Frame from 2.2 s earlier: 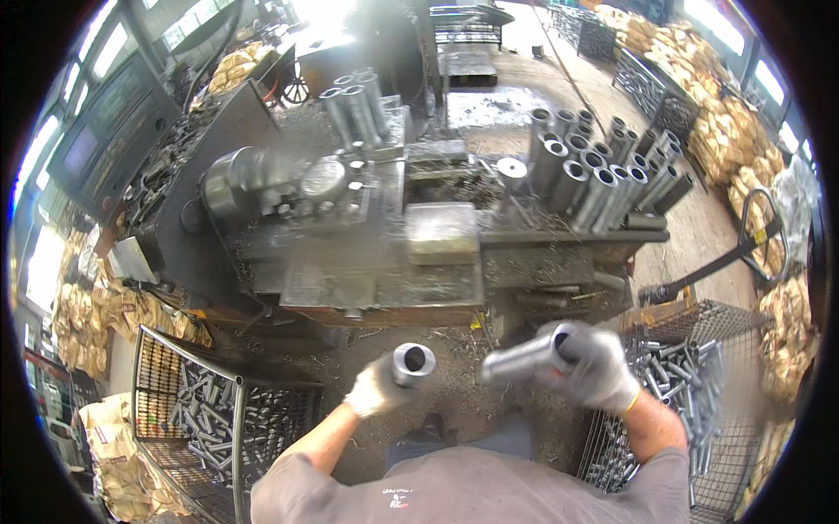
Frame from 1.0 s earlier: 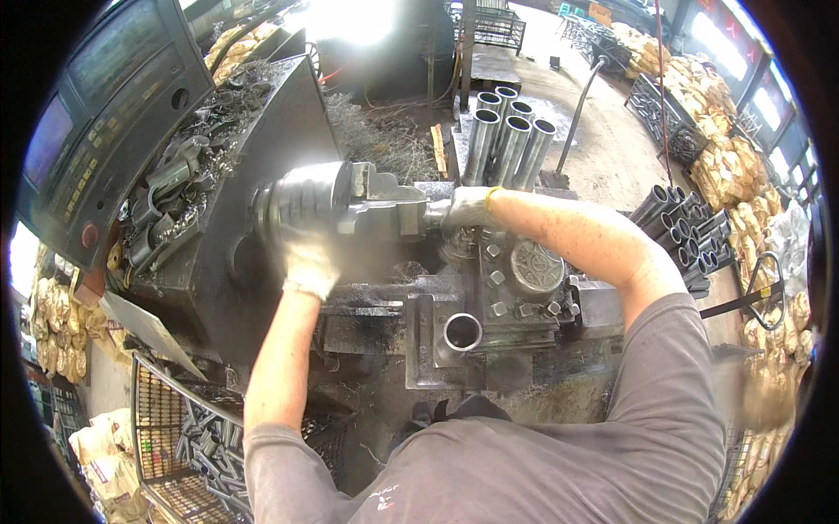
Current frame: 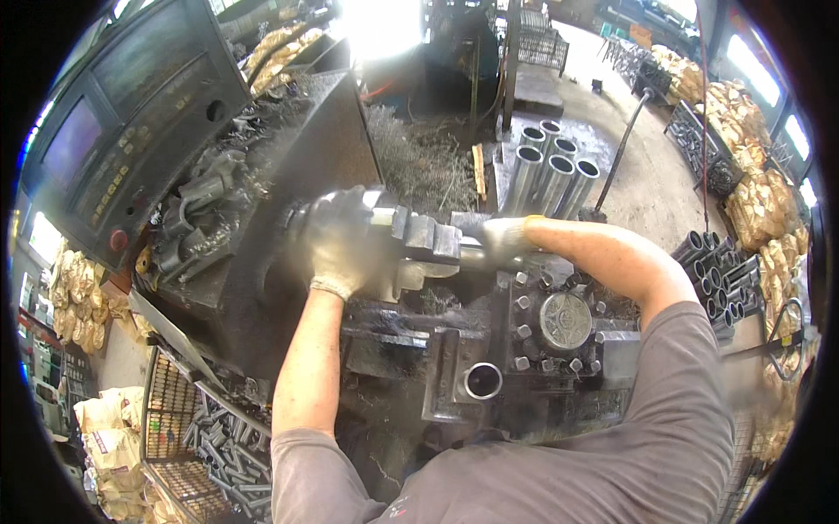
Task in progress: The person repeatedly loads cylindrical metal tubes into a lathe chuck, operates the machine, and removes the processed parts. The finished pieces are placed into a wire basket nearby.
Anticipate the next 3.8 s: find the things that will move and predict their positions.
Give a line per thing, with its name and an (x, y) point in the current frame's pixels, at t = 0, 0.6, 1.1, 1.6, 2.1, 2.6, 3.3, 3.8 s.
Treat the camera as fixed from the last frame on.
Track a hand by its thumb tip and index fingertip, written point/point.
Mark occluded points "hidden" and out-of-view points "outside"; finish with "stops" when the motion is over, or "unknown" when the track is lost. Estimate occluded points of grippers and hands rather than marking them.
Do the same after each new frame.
steel tube: (478, 383) (478, 383) (478, 383) (448, 365) (380, 401) (410, 353) (474, 248) (479, 243)
steel tube: (472, 249) (413, 432) (454, 437) (550, 415) stops
steel split sleeve half: hidden (436, 429) (420, 424) (395, 411) (367, 395) (431, 363) hidden hidden
steel split sleeve half: hidden (443, 409) (454, 413) (454, 413) (441, 393) (440, 341) hidden hidden
left hand: (367, 234)/(364, 185) (422, 423)/(435, 384) (401, 397)/(421, 398) (472, 359)/(449, 327) (333, 363)/(385, 351) (466, 332)/(459, 317) (255, 410)/(274, 413) (256, 400)/(266, 400)
right hand: (482, 274)/(489, 254) (448, 447)/(463, 394) (461, 457)/(462, 429) (519, 434)/(529, 411) (440, 397)/(451, 384) (462, 374)/(453, 296) (488, 275)/(482, 242) (490, 263)/(492, 228)

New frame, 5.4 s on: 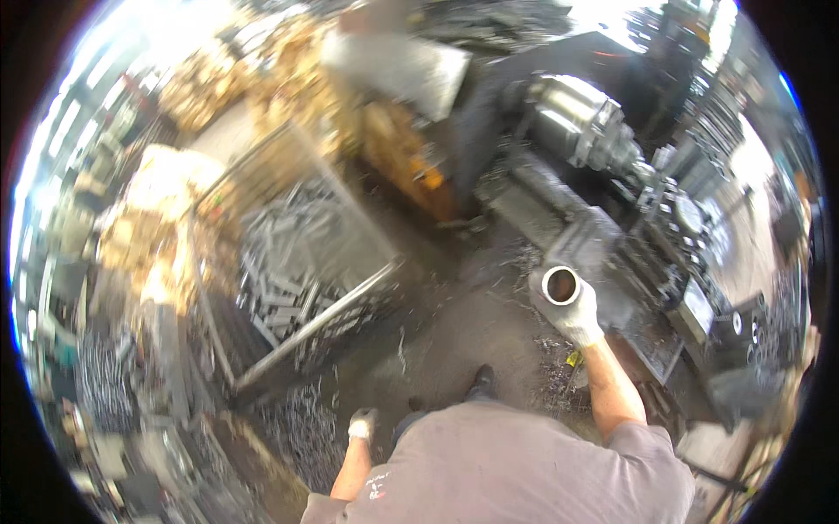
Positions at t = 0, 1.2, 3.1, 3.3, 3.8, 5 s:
steel tube: (560, 288) (223, 503) (199, 512) (199, 512) (199, 512) (223, 499)
left hand: (379, 408)/(379, 408) outside outside outside outside outside
right hand: (536, 295)/(549, 273) (244, 503)/(230, 497) outside outside/(201, 521) outside (241, 507)/(231, 496)

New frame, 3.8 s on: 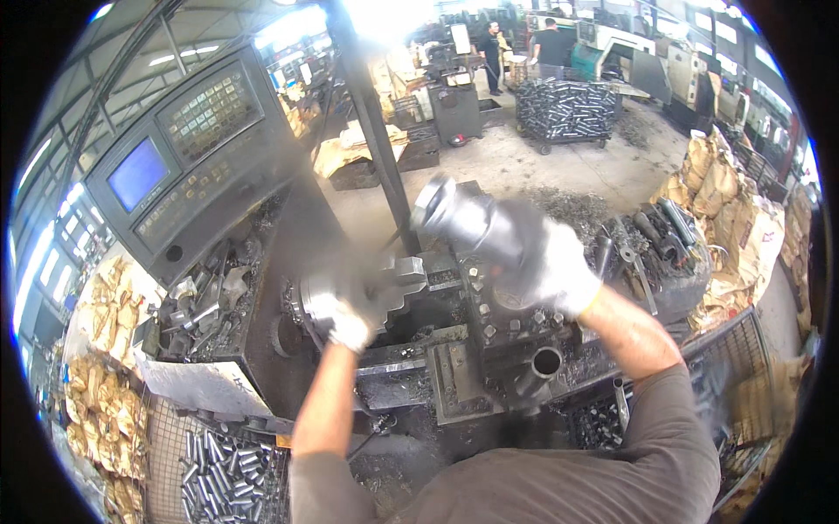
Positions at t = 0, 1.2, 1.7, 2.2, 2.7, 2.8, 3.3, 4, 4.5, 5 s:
steel tube: (539, 371) (524, 364) (398, 412) (410, 255) (433, 275) (437, 276) (435, 275) (435, 275) (435, 275) hidden
steel split sleeve half: (463, 234) (444, 426) (389, 420) (418, 266) hidden hidden hidden hidden hidden hidden
steel split sleeve half: (475, 210) (467, 393) (455, 370) (418, 245) hidden hidden hidden hidden hidden hidden
left hand: (387, 299)/(360, 260) (431, 399)/(454, 401) (367, 389)/(396, 388) (367, 373)/(368, 348) (323, 468)/(334, 466) (296, 470)/(312, 467) (293, 459)/(295, 459) (271, 219)/(238, 191) outside outside
right hand: (492, 268)/(499, 210) (510, 389)/(524, 374) (446, 386)/(451, 369) (448, 272)/(435, 237) (448, 295)/(444, 278) (457, 292)/(460, 278) (449, 268)/(448, 239) (519, 414)/(516, 402) (447, 459)/(435, 449) outside

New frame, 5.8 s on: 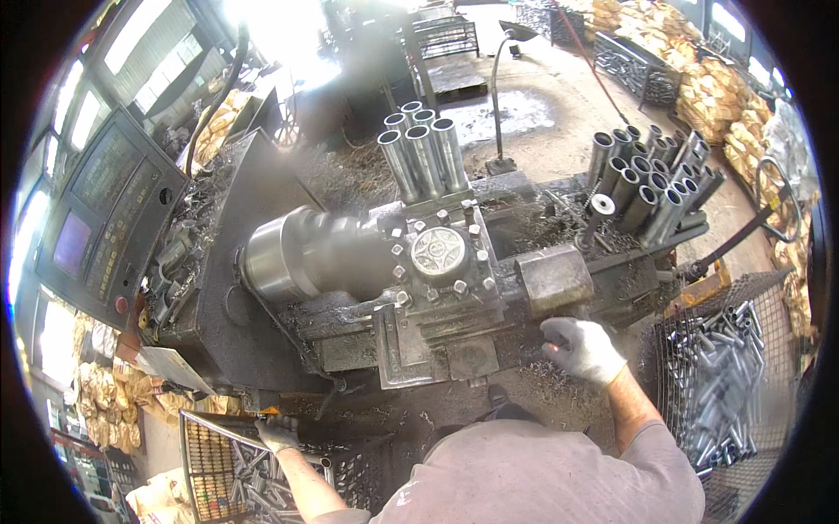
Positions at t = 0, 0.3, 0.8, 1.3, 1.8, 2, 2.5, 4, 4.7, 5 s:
steel tube: (372, 231) (372, 231) (372, 231) (376, 233) (442, 148) (417, 166) (412, 377) (465, 346) stops
steel tube: (450, 153) (450, 153) (450, 153) (450, 153) (450, 153) (450, 153) (450, 153) (313, 297) (372, 325) (365, 222)
steel split sleeve half: hidden hidden hidden hidden (446, 161) (436, 186) (406, 382) (280, 323) (347, 338) (364, 232)
steel split sleeve half: hidden hidden hidden hidden (454, 148) (447, 162) (422, 369) (269, 289) (363, 329) (363, 210)
left hand: (259, 414)/(273, 419) (373, 436)/(376, 435) (404, 464)/(409, 470) (410, 459)/(413, 460) (377, 466)/(375, 464) (340, 385)/(333, 372) (406, 363)/(412, 356) (323, 322)/(273, 291) (301, 346)/(337, 313) (332, 348)/(341, 333)
right hand: (546, 349)/(546, 326) (508, 267)/(499, 241) (385, 226)/(383, 201) (395, 252)/(392, 237) (458, 186)/(464, 150) (451, 200)/(451, 143) (431, 411)/(443, 392) (292, 286)/(275, 265) (356, 371)/(379, 341) (393, 236)/(369, 196)

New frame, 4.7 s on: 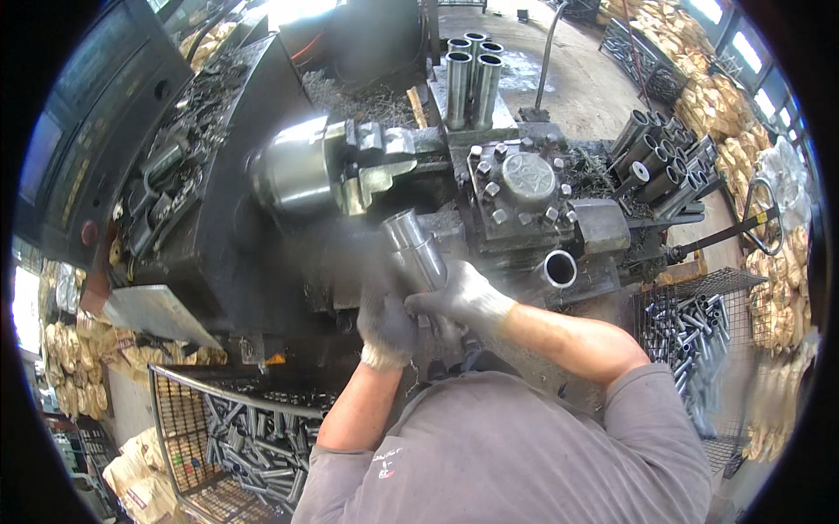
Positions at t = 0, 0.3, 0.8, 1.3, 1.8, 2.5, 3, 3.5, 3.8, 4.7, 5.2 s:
steel tube: (551, 275) (551, 275) (551, 275) (551, 275) (551, 275) (551, 275) (461, 366) outside outside outside outside
steel tube: (416, 254) (417, 140) (419, 161) (416, 152) (428, 148) (428, 148) (428, 148) hidden hidden hidden hidden
steel split sleeve half: (402, 266) (438, 145) hidden hidden hidden hidden hidden hidden hidden hidden hidden
steel split sleeve half: (425, 255) (440, 121) hidden hidden hidden hidden hidden hidden hidden hidden hidden
left hand: (353, 274)/(393, 236) (367, 280)/(372, 263) (317, 374)/(321, 370) (255, 378)/(271, 380) (183, 315)/(159, 309) (371, 363)/(362, 356) (430, 491)/(428, 491) (490, 523)/(489, 521) (551, 521)/(549, 515) (642, 521)/(634, 511) outside
right hand: (412, 306)/(429, 272) (472, 155)/(450, 108) (444, 174)/(438, 155) (425, 171)/(426, 157) (593, 161)/(591, 146) (595, 301)/(596, 282) (456, 358)/(441, 332) outside outside unknown

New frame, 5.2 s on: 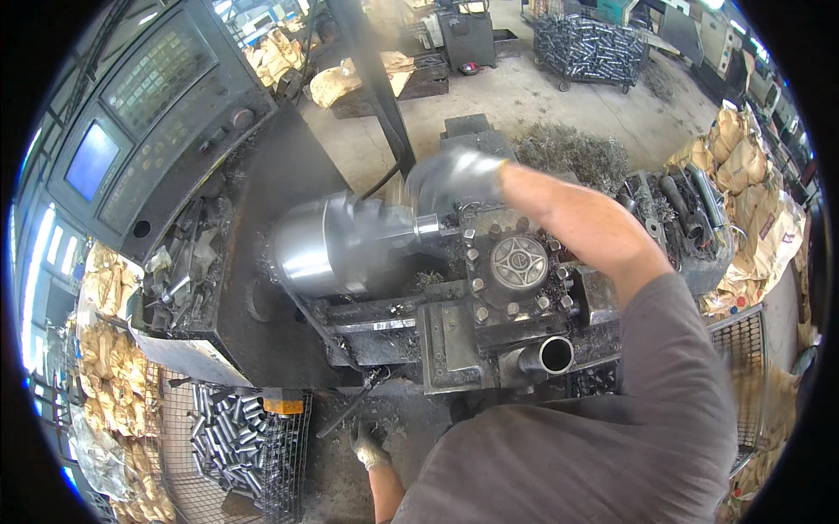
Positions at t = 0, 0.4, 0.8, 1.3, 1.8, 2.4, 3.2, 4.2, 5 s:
steel tube: (541, 356) (541, 356) (541, 356) (541, 356) (541, 356) (541, 356) (541, 356) (391, 390) (448, 217)
steel tube: (426, 227) (426, 227) (426, 227) (426, 227) (425, 223) (414, 236) (447, 372) hidden hidden
steel split sleeve half: hidden hidden hidden hidden hidden (457, 238) (432, 367) (388, 386) hidden
steel split sleeve half: hidden hidden hidden hidden hidden (465, 207) (466, 350) (456, 349) hidden
left hand: (362, 421)/(360, 420) (342, 375)/(334, 369) (339, 272)/(312, 227) (338, 235)/(319, 194) (336, 245)/(310, 211) (380, 269)/(342, 235) (414, 351)/(424, 345) (379, 347)/(395, 344) (377, 359)/(381, 349)
right hand: (429, 208)/(423, 203) (472, 212)/(474, 206) (469, 220)/(478, 219) (508, 177)/(519, 174) (446, 246)/(439, 235) (490, 252)/(488, 215) (472, 408)/(468, 393) (448, 365)/(457, 348) (474, 229)/(471, 207)

